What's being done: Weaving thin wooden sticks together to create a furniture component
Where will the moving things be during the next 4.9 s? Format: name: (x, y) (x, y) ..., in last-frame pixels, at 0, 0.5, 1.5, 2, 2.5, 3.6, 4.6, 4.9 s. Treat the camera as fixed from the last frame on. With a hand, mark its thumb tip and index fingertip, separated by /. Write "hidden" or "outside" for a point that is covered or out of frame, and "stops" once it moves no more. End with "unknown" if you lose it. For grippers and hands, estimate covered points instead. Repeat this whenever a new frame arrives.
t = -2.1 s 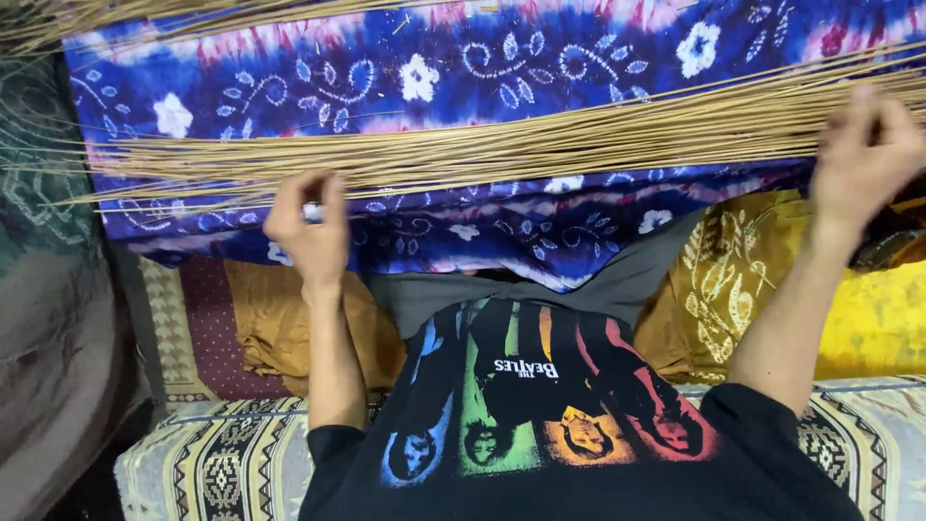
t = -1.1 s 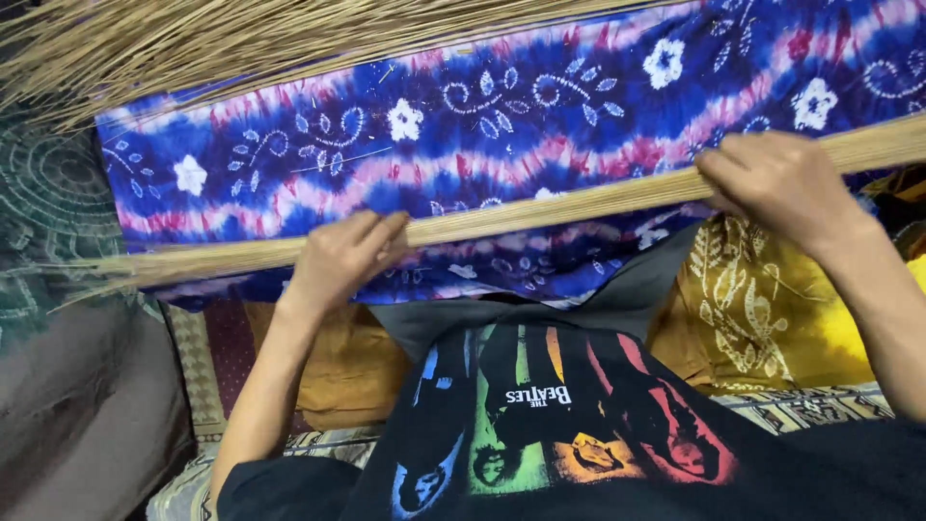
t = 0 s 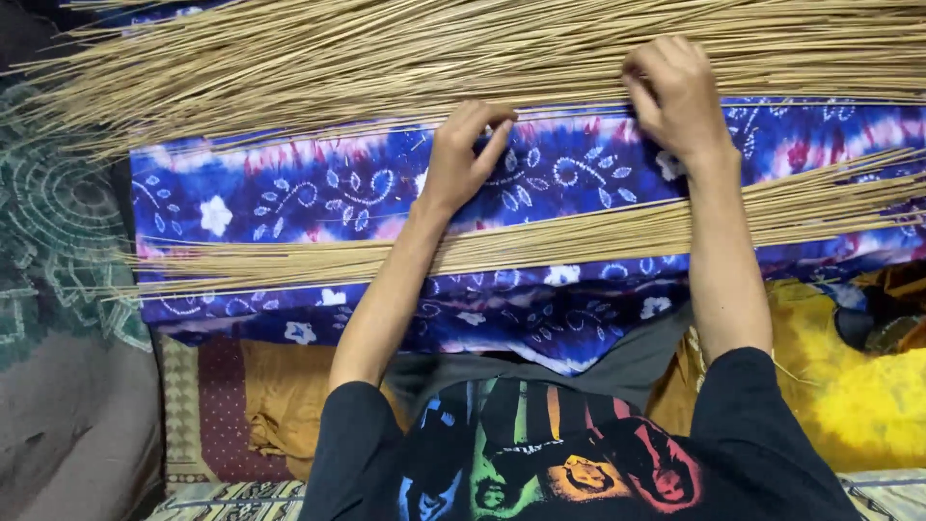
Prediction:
single thin wooden stick: hidden hidden (318, 109) (315, 138) (316, 133) (309, 148) (298, 144) (293, 130)
left hand: (509, 128)/(515, 116) (382, 74)/(405, 67) (355, 83)/(384, 92) (479, 108)/(478, 103) (492, 116)/(488, 103) (499, 118)/(493, 105) (498, 113)/(495, 97) (494, 113)/(496, 98)
right hand: (627, 72)/(625, 70) (580, 54)/(588, 60) (596, 67)/(586, 46) (563, 102)/(554, 91) (557, 108)/(549, 100) (560, 103)/(544, 95) (565, 99)/(545, 91) (554, 100)/(538, 96)

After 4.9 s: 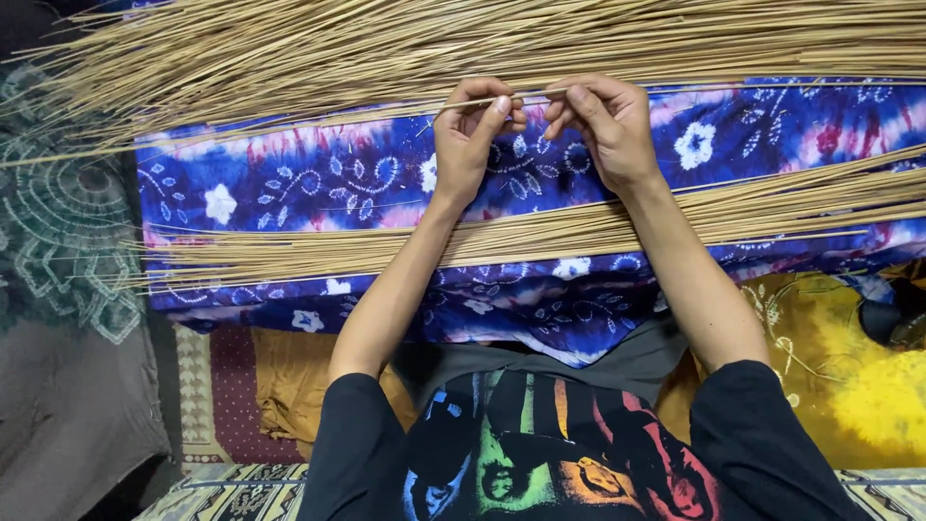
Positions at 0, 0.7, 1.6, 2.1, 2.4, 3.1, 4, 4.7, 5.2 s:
single thin wooden stick: (301, 124) (299, 144) (296, 127) (297, 133) (301, 122) (317, 181) (332, 124) (332, 144) (330, 132)
right hand: (568, 91)/(552, 87) (579, 91)/(574, 103) (576, 91)/(564, 97) (609, 71)/(572, 93) (600, 74)/(588, 73) (623, 66)/(606, 76) (617, 81)/(611, 74) (566, 99)/(553, 93) (572, 94)/(572, 81)

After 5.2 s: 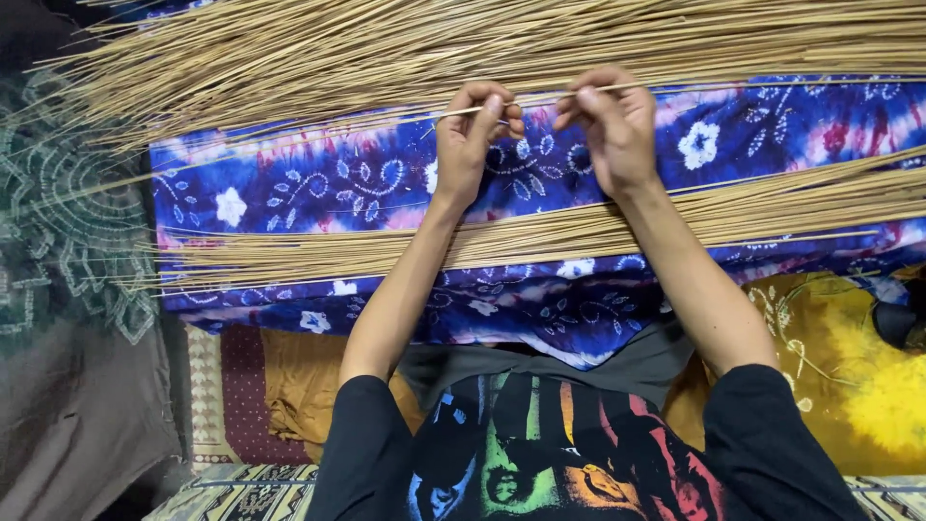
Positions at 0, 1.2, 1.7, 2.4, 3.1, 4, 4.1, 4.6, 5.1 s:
single thin wooden stick: (340, 135) (348, 127) (364, 128) (359, 135) (364, 138) (361, 123) (355, 131) (367, 129) (359, 117)
left hand: (498, 102)/(509, 95) (496, 112)/(501, 101) (474, 109)/(482, 101) (472, 107)/(485, 103) (481, 110)/(494, 107) (455, 101)/(476, 98) (478, 109)/(500, 108) (464, 108)/(487, 104) (412, 104)/(439, 93)
right hand: (579, 95)/(578, 82) (572, 101)/(571, 92) (597, 90)/(594, 84) (598, 86)/(596, 82) (597, 87)/(594, 77) (598, 87)/(595, 80) (566, 106)/(560, 99) (573, 101)/(568, 94) (579, 94)/(574, 88)

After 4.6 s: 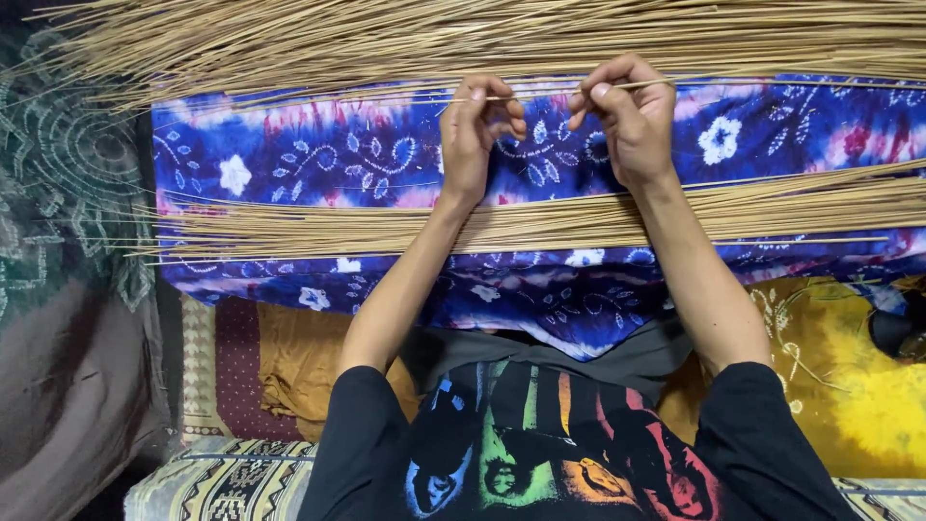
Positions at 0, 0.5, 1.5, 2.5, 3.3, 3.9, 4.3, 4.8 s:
left hand: (482, 90)/(506, 88) (427, 83)/(456, 73) (469, 92)/(468, 78) (484, 94)/(487, 85) (487, 104)/(489, 84) (488, 104)/(491, 85) (490, 107)/(486, 84) (490, 101)/(475, 77)
right hand: (596, 89)/(591, 82) (603, 83)/(598, 76) (601, 74)/(599, 65) (593, 77)/(587, 69) (601, 82)/(590, 75) (603, 80)/(591, 71) (604, 80)/(594, 70) (592, 86)/(584, 76)

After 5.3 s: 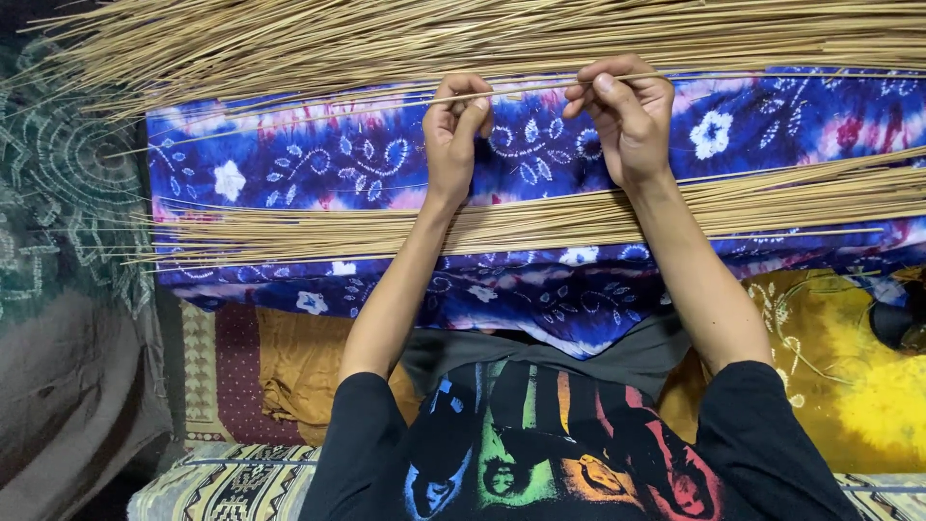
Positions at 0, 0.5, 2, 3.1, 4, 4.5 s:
single thin wooden stick: (379, 109) (367, 109) (372, 127) (356, 130) (341, 145) (337, 145)
left hand: (485, 104)/(489, 92) (466, 99)/(468, 87) (519, 114)/(522, 100) (503, 106)/(504, 94) (504, 110)/(503, 97) (509, 113)/(509, 99)
right hand: (598, 81)/(588, 71) (587, 77)/(580, 67) (568, 105)/(566, 93) (595, 91)/(594, 78) (610, 75)/(612, 65) (584, 89)/(583, 86)

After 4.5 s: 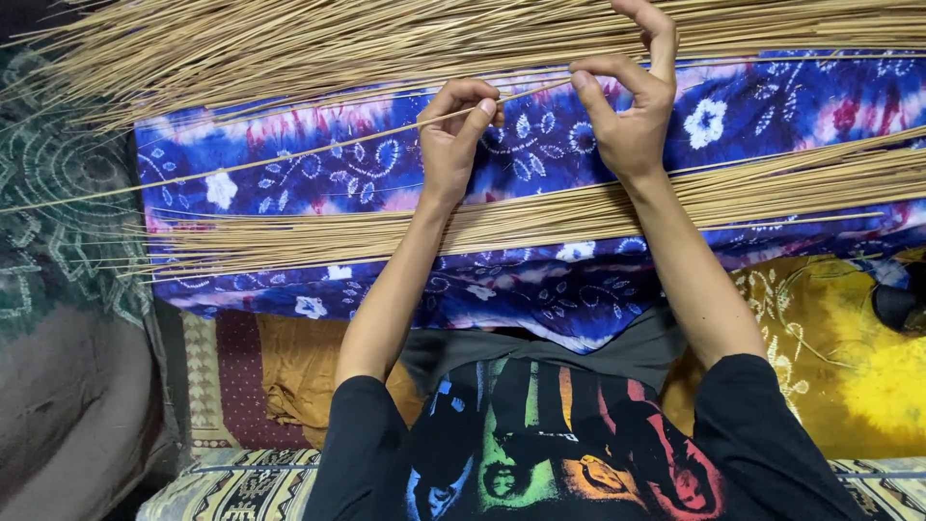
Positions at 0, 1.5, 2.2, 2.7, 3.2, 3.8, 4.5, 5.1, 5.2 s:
right hand: (570, 80)/(568, 77) (589, 77)/(573, 72) (563, 91)/(553, 96) (615, 58)/(593, 67) (569, 95)/(560, 132) (608, 71)/(589, 89) (601, 76)/(586, 93) (580, 77)/(569, 90) (571, 88)/(561, 95)

